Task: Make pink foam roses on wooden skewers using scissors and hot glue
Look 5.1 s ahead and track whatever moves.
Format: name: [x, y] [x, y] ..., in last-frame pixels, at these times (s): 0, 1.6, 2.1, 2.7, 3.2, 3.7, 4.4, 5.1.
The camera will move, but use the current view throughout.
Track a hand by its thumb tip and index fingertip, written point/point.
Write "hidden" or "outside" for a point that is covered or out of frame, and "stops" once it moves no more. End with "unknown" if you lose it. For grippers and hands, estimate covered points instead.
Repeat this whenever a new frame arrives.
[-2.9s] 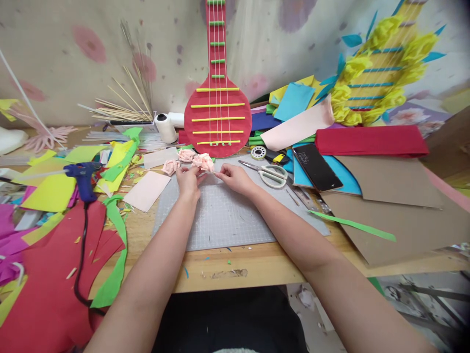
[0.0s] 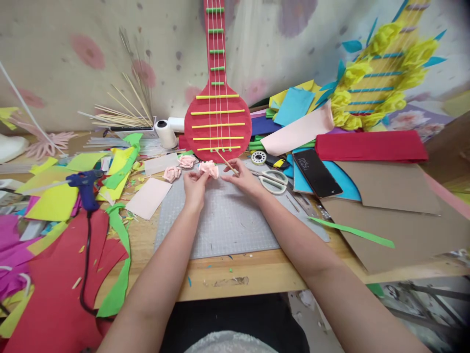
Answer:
pink foam rose: [209, 170] [213, 185] [206, 184] stops
wooden skewer: [225, 162] [229, 170] [229, 172] [231, 173] [231, 175] [233, 176] [235, 182] [235, 182]
pink foam sheet: [148, 198] [148, 198] [148, 198] [154, 199] [150, 202] [143, 192] [204, 211] [205, 212]
left hand: [208, 172]/[195, 174] [211, 177]/[207, 173] unknown
right hand: [221, 177]/[227, 167] [236, 175]/[236, 174] [237, 174]/[236, 169] [243, 171]/[240, 166] [243, 171]/[240, 166] [245, 170]/[242, 165] [211, 199]/[210, 191] [211, 199]/[220, 196]

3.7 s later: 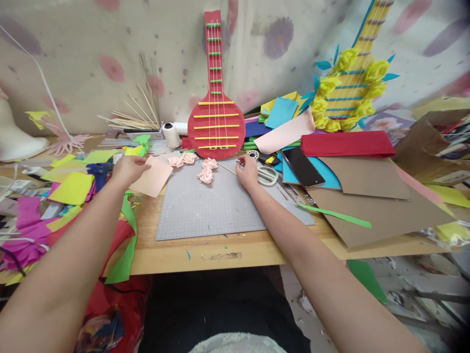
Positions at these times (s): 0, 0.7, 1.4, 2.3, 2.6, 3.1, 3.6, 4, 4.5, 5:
white-handled scissors: [264, 174] [264, 174] [264, 174] [264, 174] [264, 174] [264, 174] [264, 174] [264, 174] [264, 174] [254, 168]
pink foam sheet: [152, 176] [202, 189] [203, 190] [222, 181] [221, 182] [214, 186] [207, 184] [213, 180] [222, 185] [201, 183]
pink foam sheet: hidden hidden hidden [167, 177] [179, 183] [194, 199] stops
left hand: [151, 167]/[146, 164] [196, 179]/[193, 177] [199, 181]/[199, 178] [161, 175]/[160, 170] [168, 178]/[157, 169] [211, 184]/[203, 177] [206, 185]/[201, 176] [210, 179]/[208, 176] [212, 168]/[216, 174] unknown
right hand: [240, 165]/[238, 161] [209, 185]/[209, 180] [209, 185]/[218, 185] [226, 179]/[229, 172] [223, 179]/[224, 170] [218, 180]/[220, 175] [216, 181]/[218, 178] [220, 178]/[217, 170] [226, 175]/[222, 170] [257, 172]/[253, 164]

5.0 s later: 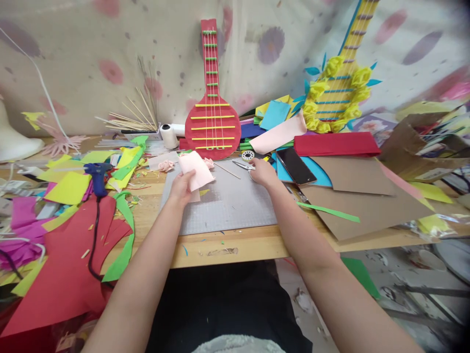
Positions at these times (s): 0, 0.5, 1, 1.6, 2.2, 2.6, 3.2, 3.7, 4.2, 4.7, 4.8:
white-handled scissors: [250, 168] [250, 169] [250, 169] [250, 166] [246, 174] [247, 185] [254, 183] stops
pink foam sheet: [199, 180] [181, 178] [180, 172] [190, 171] [191, 158] [206, 171] [218, 180] stops
right hand: [253, 172]/[248, 164] [254, 172]/[255, 166] [256, 174]/[258, 169] [256, 173]/[258, 168] [240, 172]/[240, 183] [240, 181]/[241, 195] [246, 185]/[251, 194] [248, 186]/[253, 196] [248, 186]/[255, 196] stops

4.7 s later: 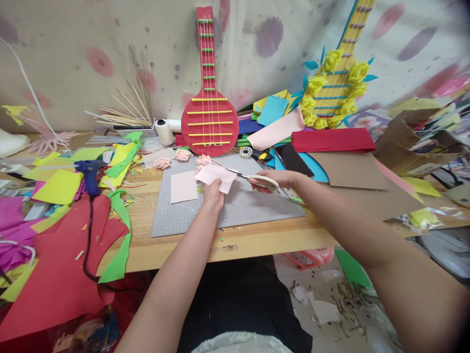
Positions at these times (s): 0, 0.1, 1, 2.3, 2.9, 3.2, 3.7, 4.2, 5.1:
white-handled scissors: [253, 179] [253, 179] [256, 183] [236, 181] [226, 179] [223, 175] [225, 179] [227, 178] [229, 184]
pink foam sheet: [217, 176] [217, 176] [214, 178] [208, 144] [195, 151] [198, 156] [200, 159] [199, 158] [194, 155]
left hand: [222, 179]/[217, 170] [222, 179]/[217, 169] [217, 175]/[213, 169] [204, 151]/[202, 141] [201, 154]/[199, 147] [200, 164]/[198, 155] [188, 147]/[207, 150] [200, 162]/[199, 155] [191, 158]/[191, 151]
right hand: [248, 183]/[255, 190] [249, 184]/[256, 189] [254, 184]/[258, 193] [233, 171]/[229, 191] [228, 166]/[219, 190] [218, 170]/[216, 185] [220, 180]/[220, 187] [222, 178]/[222, 186] [226, 178]/[223, 195]

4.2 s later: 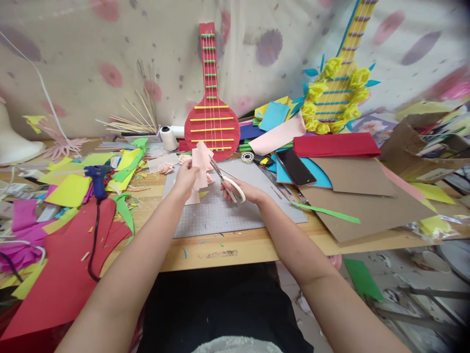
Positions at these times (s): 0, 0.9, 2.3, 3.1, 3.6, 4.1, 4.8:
pink foam sheet: [201, 164] [196, 161] [198, 177] stops
left hand: [201, 168]/[201, 161] [193, 164]/[193, 157] [196, 176]/[194, 170] [198, 179]/[198, 174] stops
right hand: [222, 183]/[222, 191] [226, 183]/[223, 200] [218, 187]/[221, 199] [214, 187]/[222, 197] [215, 187]/[223, 197] [215, 190]/[224, 196] [219, 192]/[229, 195]

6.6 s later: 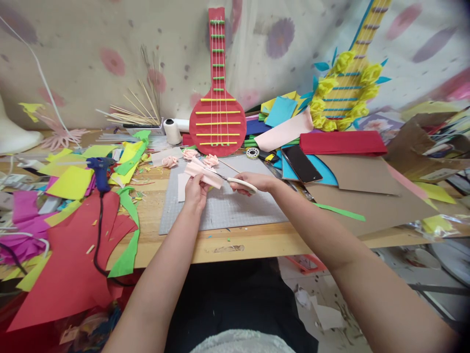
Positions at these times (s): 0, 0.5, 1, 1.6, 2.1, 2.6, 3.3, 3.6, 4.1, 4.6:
white-handled scissors: [236, 182] [232, 181] [230, 180] [230, 178] [228, 178] [236, 170] [254, 173] stops
pink foam sheet: [204, 175] [207, 176] [207, 176] [210, 177] [210, 178] [207, 173] [187, 181] [191, 182] [191, 185] hidden
pink foam sheet: [181, 187] [181, 187] [181, 187] [181, 187] [181, 187] [181, 187] [181, 187] [181, 187] [194, 197] hidden
left hand: [203, 174]/[201, 170] [206, 175]/[205, 170] [206, 175]/[205, 171] [209, 176]/[208, 171] [210, 177]/[209, 172] [194, 169]/[200, 168] [192, 177]/[189, 173] [193, 178]/[188, 176] [188, 183]/[178, 170] unknown
right hand: [229, 186]/[236, 191] [224, 183]/[229, 191] [223, 183]/[231, 189] [221, 181]/[231, 188] [219, 179]/[230, 187] [233, 170]/[234, 178] [254, 168]/[248, 177] stops

